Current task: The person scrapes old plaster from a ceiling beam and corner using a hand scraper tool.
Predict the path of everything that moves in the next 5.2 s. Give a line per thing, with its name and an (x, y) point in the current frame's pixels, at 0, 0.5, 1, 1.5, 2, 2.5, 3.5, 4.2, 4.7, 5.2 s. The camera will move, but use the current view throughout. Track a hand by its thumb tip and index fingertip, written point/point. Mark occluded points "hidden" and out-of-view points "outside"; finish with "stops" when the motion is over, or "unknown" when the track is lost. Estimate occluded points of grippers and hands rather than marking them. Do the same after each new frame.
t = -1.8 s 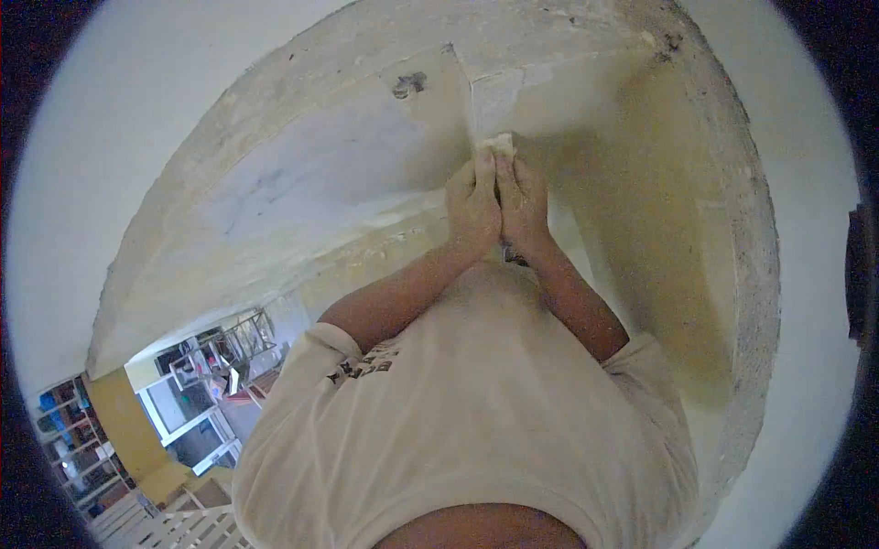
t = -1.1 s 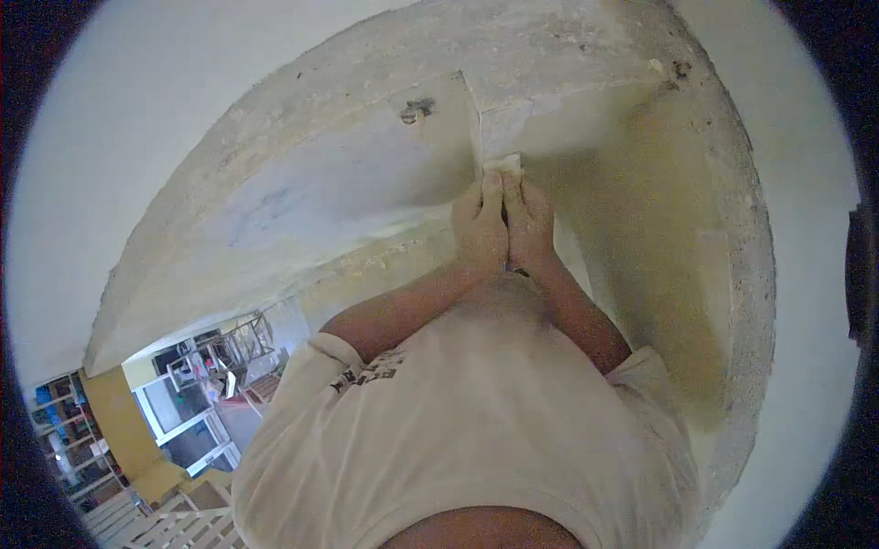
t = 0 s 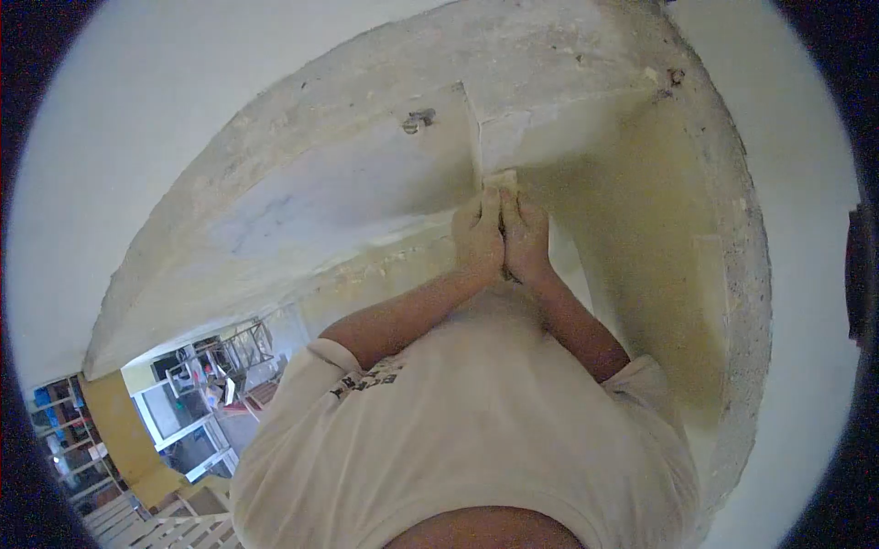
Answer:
plaster-covered hand scraper: (501, 195) (502, 196) (506, 194) (506, 192) (507, 191) (512, 187) (536, 178) (537, 176) (549, 176) (566, 171)
left hand: (500, 188)/(505, 196) (496, 188)/(507, 202) (504, 188)/(507, 203) (495, 183)/(510, 197) (501, 181)/(515, 197) (505, 176)/(518, 193) (526, 165)/(545, 180) (527, 162)/(544, 188) (541, 162)/(556, 187) (559, 156)/(571, 183)
right hand: (505, 186)/(493, 196) (506, 188)/(493, 198) (508, 187)/(501, 206) (507, 182)/(497, 195) (513, 183)/(499, 199) (515, 174)/(504, 192) (542, 164)/(523, 167) (544, 162)/(527, 164) (559, 161)/(538, 165) (572, 153)/(553, 159)

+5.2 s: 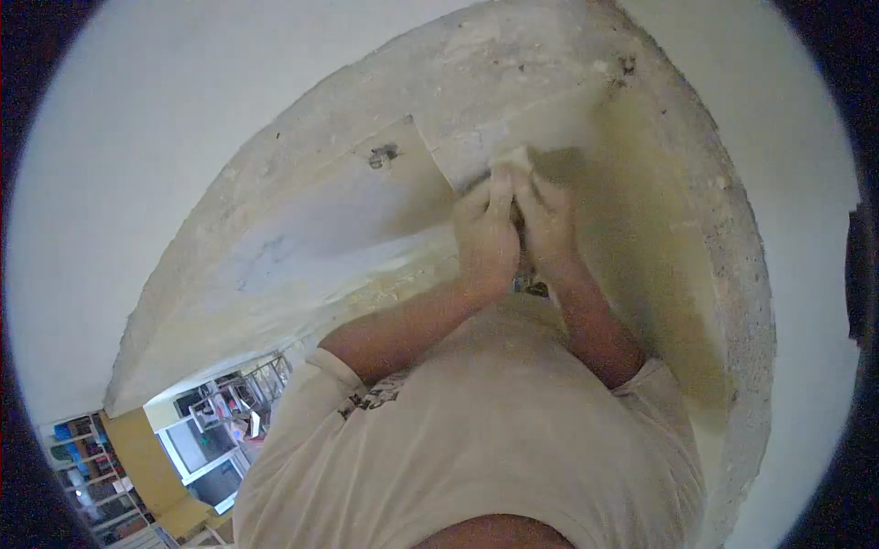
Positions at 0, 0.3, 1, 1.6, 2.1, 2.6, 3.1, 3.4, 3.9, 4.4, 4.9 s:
plaster-covered hand scraper: (514, 183) (516, 170) (521, 186) (538, 167) (539, 161) (540, 168) (518, 250) (510, 276) (539, 304) (549, 244) (535, 191)
left hand: (501, 169)/(523, 194) (506, 152)/(526, 173) (509, 173)/(526, 195) (525, 157)/(547, 185) (521, 142)/(550, 175) (537, 160)/(544, 162) (529, 282)/(555, 251) (486, 225)/(509, 196) (524, 286)/(551, 262) (513, 270)/(522, 264) (528, 163)/(551, 175)
right hand: (516, 164)/(502, 172) (516, 160)/(502, 171) (527, 169)/(511, 169) (540, 157)/(525, 177) (539, 154)/(520, 165) (543, 145)/(521, 158) (533, 256)/(535, 270) (509, 289)/(508, 282) (539, 271)/(533, 260) (549, 279)/(542, 263) (554, 210)/(544, 193)

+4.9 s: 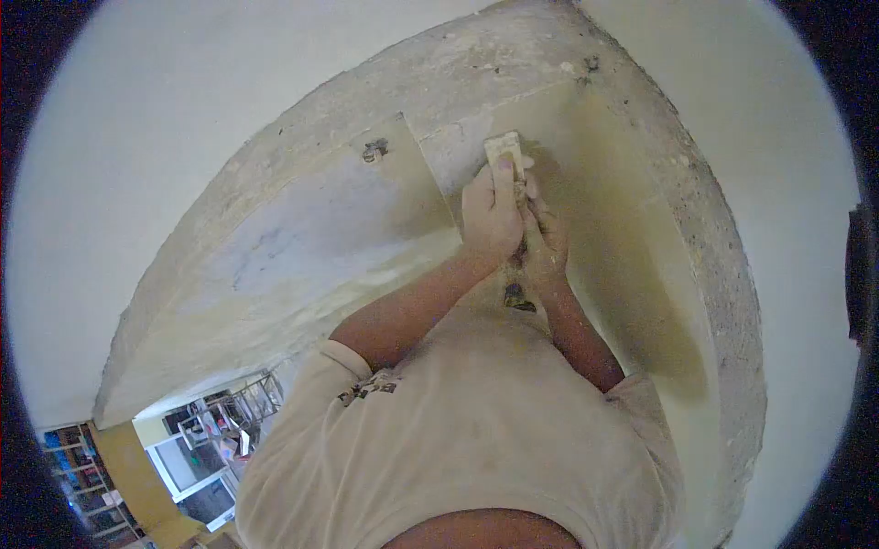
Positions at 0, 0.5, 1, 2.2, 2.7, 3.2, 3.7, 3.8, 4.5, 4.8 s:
plaster-covered hand scraper: (512, 185) (511, 185) (509, 183) (518, 178) (518, 179) (517, 172) (513, 161) (517, 165) (507, 180) (512, 180)
left hand: (504, 157)/(526, 169) (507, 159)/(523, 177) (507, 159)/(521, 178) (517, 148)/(533, 168) (513, 150)/(531, 170) (512, 142)/(530, 162) (510, 131)/(523, 151) (512, 139)/(532, 161) (500, 159)/(509, 176) (514, 153)/(524, 173)
right hand: (531, 203)/(521, 189) (517, 207)/(503, 215) (520, 203)/(505, 212) (529, 200)/(515, 202) (523, 203)/(509, 214) (517, 204)/(508, 197) (515, 188)/(512, 174) (525, 192)/(524, 169) (511, 196)/(502, 191) (521, 200)/(509, 195)

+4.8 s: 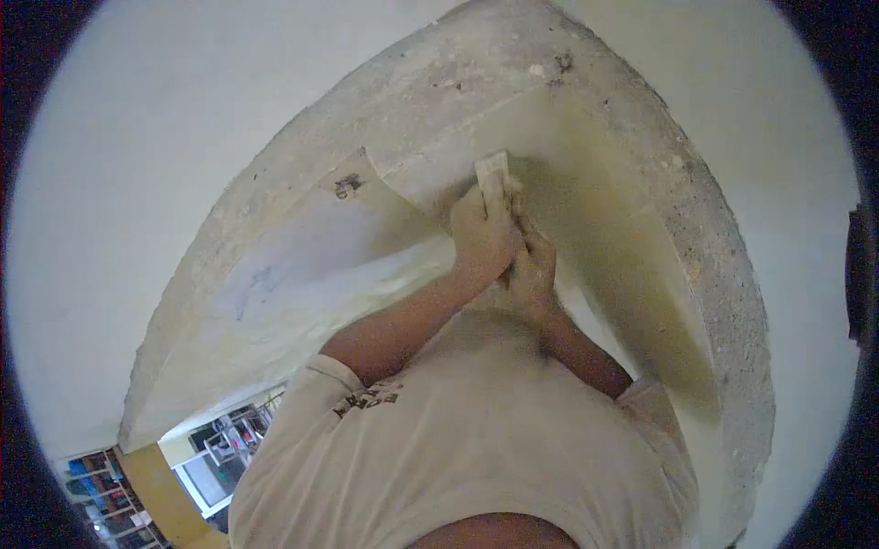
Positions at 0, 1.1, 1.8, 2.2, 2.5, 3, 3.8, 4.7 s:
plaster-covered hand scraper: (503, 198) (495, 176) (485, 166) (473, 196) (468, 201) (471, 202) (494, 190) (476, 154)
left hand: (500, 171)/(514, 190) (482, 146)/(508, 166) (472, 140)/(497, 160) (465, 166)/(485, 186) (457, 179)/(477, 192) (460, 183)/(476, 195) (488, 165)/(504, 183) (467, 124)/(495, 148)
right hand: (515, 218)/(503, 212) (501, 202)/(489, 200) (495, 204)/(484, 194) (487, 212)/(480, 199) (483, 219)/(477, 210) (478, 219)/(472, 208) (506, 207)/(507, 184) (492, 188)/(479, 187)

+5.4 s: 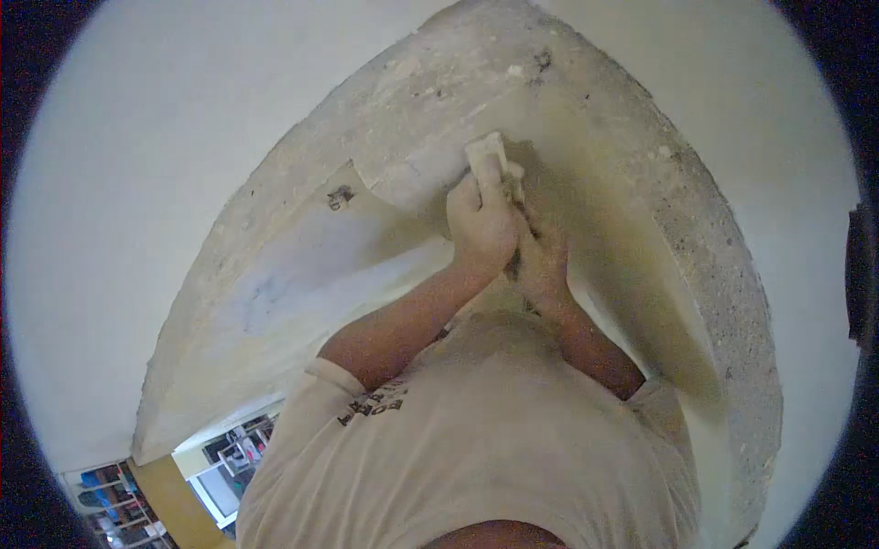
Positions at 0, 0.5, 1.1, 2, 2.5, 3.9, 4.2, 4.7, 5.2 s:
plaster-covered hand scraper: (500, 185) (490, 170) (502, 206) (501, 238) (511, 176) (513, 227) (518, 193) (514, 179) (512, 185)
left hand: (488, 153)/(518, 174) (477, 144)/(510, 162) (478, 213)/(485, 209) (403, 303)/(412, 297) (402, 286)/(409, 280) (508, 208)/(522, 207) (503, 157)/(530, 163) (504, 145)/(530, 168) (506, 159)/(526, 176)
right hand: (511, 206)/(499, 204) (504, 198)/(493, 191) (509, 225)/(499, 223) (492, 255)/(505, 226) (502, 182)/(504, 147) (515, 243)/(523, 213) (532, 220)/(525, 209) (536, 208)/(523, 222) (533, 216)/(521, 221)

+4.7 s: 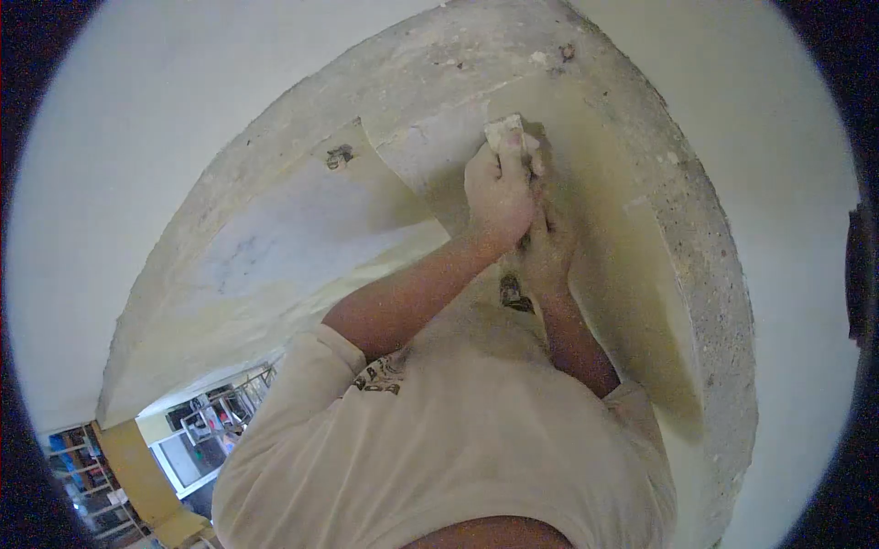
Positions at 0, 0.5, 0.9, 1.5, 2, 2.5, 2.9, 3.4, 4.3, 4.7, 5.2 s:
plaster-covered hand scraper: (516, 170) (512, 176) (506, 175) (516, 171) (524, 163) (531, 157) (525, 161) (531, 157) (515, 190) (510, 182) (503, 181)
left hand: (514, 135)/(535, 162) (511, 150)/(528, 169) (506, 146)/(522, 167) (516, 138)/(535, 163) (525, 137)/(541, 163) (530, 129)/(550, 155) (532, 124)/(547, 147) (538, 114)/(558, 150) (514, 166)/(532, 186) (513, 148)/(531, 168) (504, 154)/(521, 174)
right hand: (534, 203)/(518, 214) (529, 209)/(515, 214) (518, 211)/(506, 209) (525, 209)/(516, 206) (537, 205)/(523, 212) (547, 192)/(530, 218) (537, 197)/(520, 218) (544, 187)/(526, 205) (526, 223)/(516, 239) (519, 216)/(512, 215) (521, 214)/(511, 229)

